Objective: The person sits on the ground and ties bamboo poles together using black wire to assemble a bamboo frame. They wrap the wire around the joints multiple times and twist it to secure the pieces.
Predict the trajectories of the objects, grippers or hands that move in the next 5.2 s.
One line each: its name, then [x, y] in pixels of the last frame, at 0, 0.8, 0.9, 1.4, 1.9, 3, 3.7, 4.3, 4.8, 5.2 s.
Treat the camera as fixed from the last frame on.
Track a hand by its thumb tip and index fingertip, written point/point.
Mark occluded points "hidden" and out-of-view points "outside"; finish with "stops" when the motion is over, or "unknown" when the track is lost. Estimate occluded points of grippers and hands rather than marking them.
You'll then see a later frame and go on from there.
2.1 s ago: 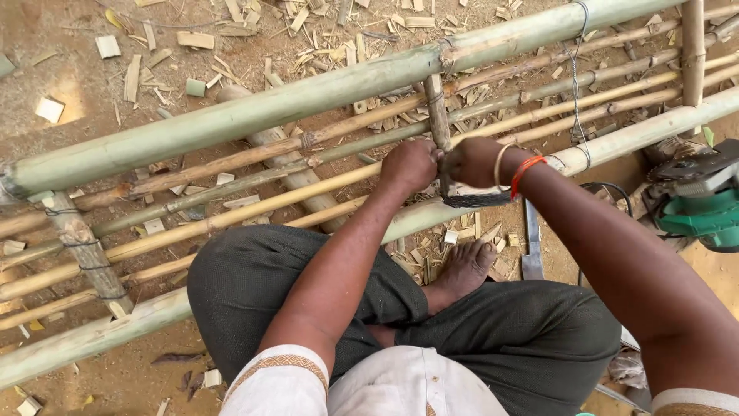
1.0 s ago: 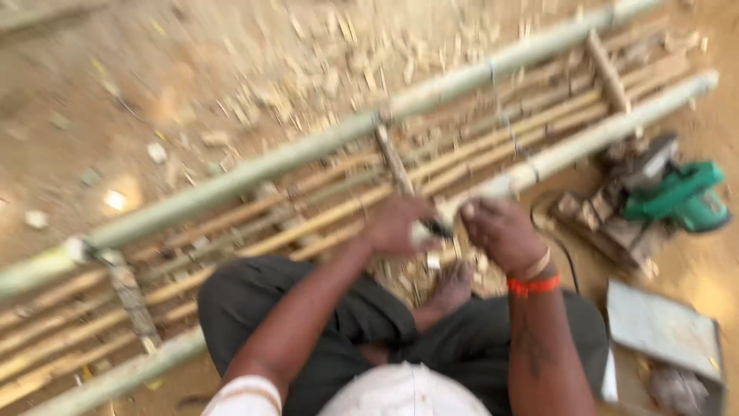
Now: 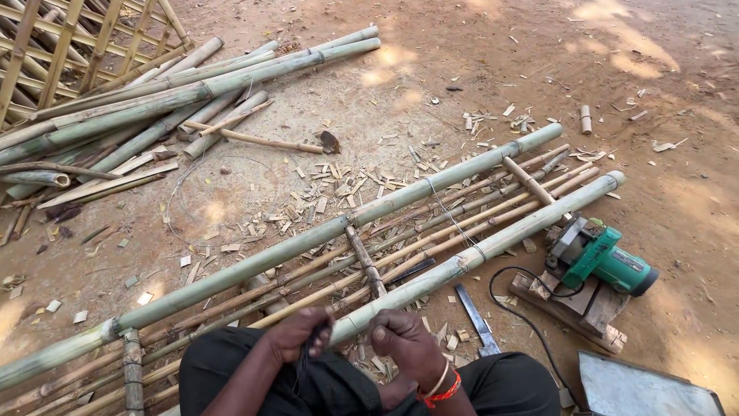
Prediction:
bundle of black wire: [311, 344] [292, 378] [299, 324] [387, 343] [339, 349] stops
left hand: [330, 312]/[330, 326] [301, 389]/[294, 371] [313, 332]/[307, 339] [400, 319]/[372, 347] [388, 277]/[396, 266] [367, 282]/[369, 298] [360, 282]/[360, 279] [352, 282]/[355, 274] [334, 258]/[333, 251] [332, 255]/[329, 247]
right hand: [382, 325]/[381, 335] [564, 274]/[546, 274] [649, 302]/[618, 300] [717, 284]/[704, 274] [409, 302]/[407, 302] [407, 281]/[396, 280] [399, 279]/[406, 280] [409, 292]/[414, 293] [389, 289]/[393, 288] [353, 280]/[352, 280]

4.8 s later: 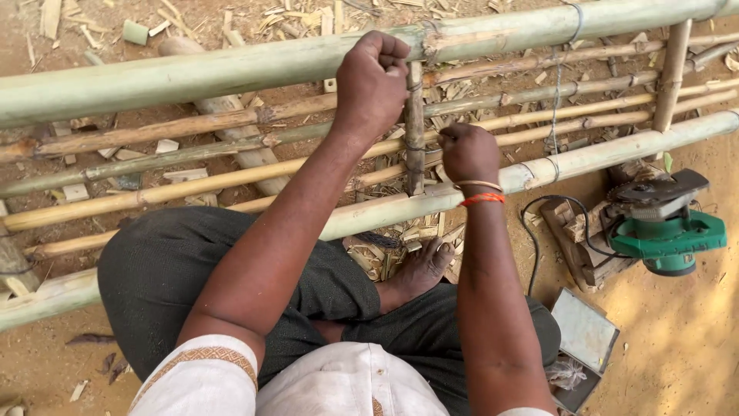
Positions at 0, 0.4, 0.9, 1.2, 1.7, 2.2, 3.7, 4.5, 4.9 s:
left hand: [399, 61]/[404, 48] [397, 54]/[398, 32] [403, 123]/[401, 129] [414, 107]/[399, 127] [399, 115]/[401, 124] [407, 111]/[404, 111] [397, 111]/[395, 111] [387, 115]/[368, 111] [399, 118]/[389, 117]
right hand: [438, 135]/[440, 133] [408, 111]/[404, 108] [487, 132]/[490, 137] [466, 136]/[476, 139] [437, 125]/[434, 127] [438, 118]/[433, 126] [434, 133]/[439, 121] [434, 120]/[433, 129] [430, 125]/[429, 122]

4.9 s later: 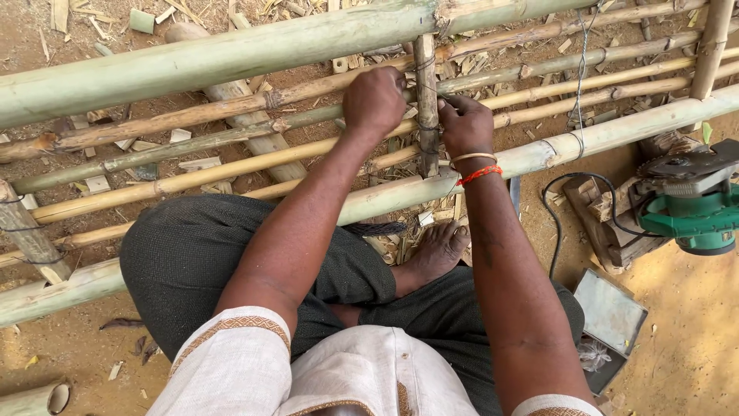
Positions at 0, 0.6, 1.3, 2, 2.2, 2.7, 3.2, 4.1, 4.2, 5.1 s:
left hand: [407, 97]/[396, 97] [399, 68]/[405, 76] [439, 81]/[436, 91] [433, 84]/[422, 107] [411, 91]/[406, 103] [428, 79]/[430, 77] [437, 118]/[438, 126] [435, 99]/[438, 97] stops
right hand: [439, 102]/[438, 99] [457, 130]/[459, 140] [468, 101]/[453, 106] [443, 97]/[436, 108] [456, 103]/[456, 107] [446, 109]/[458, 131] [448, 80]/[442, 104] [454, 109]/[446, 115] [453, 105]/[446, 109] [464, 100]/[467, 104]

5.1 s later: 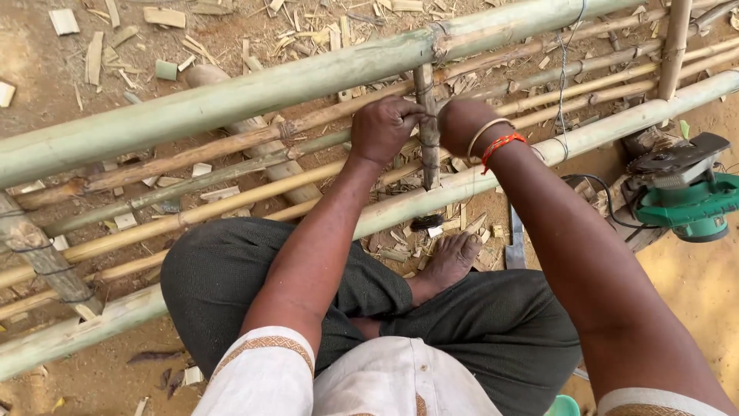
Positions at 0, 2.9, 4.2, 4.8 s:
bundle of black wire: [426, 222] [426, 222] [552, 334] [544, 328]
bamboo frame: [427, 127] [305, 182] [317, 313] [349, 351]
left hand: [422, 110]/[421, 112] [264, 190]/[242, 182] [334, 227]/[321, 182] [317, 170]/[296, 131]
right hand: [450, 112]/[454, 116] [530, 127]/[530, 140] [582, 332]/[574, 325] [552, 294]/[535, 275]

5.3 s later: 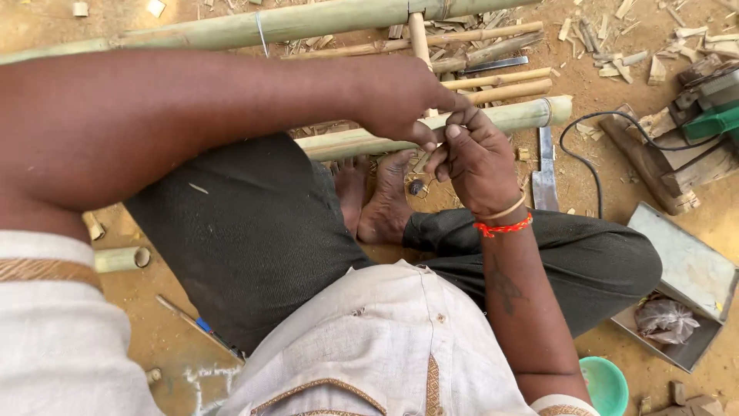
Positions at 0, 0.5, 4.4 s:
bundle of black wire: [417, 186] [469, 137] hidden
left hand: [426, 152]/[467, 96] [470, 166]/[477, 144] [330, 181]/[319, 165]
right hand: [454, 127]/[446, 120] [692, 126]/[705, 118] [473, 147]/[462, 134]

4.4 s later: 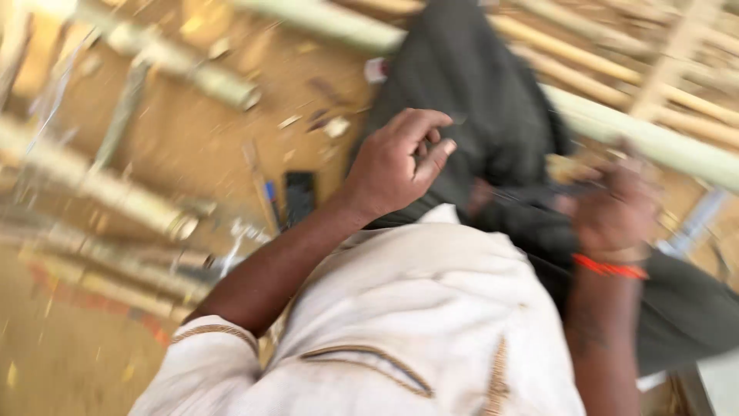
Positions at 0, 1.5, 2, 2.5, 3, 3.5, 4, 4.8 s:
bundle of black wire: hidden outside outside [611, 38] [618, 32] [608, 21] [620, 70] [581, 68]
left hand: [443, 150]/[439, 125] outside outside [643, 15]/[634, 27] [653, 20]/[643, 24] [611, 66]/[591, 41] [593, 97]/[610, 68] [602, 57]/[566, 91]
right hand: [635, 168]/[625, 144] [635, 176]/[628, 168] [670, 174]/[649, 164] [605, 134]/[643, 107] [639, 144]/[641, 147] [637, 153]/[632, 141] [667, 143]/[644, 146] [724, 186]/[722, 178]

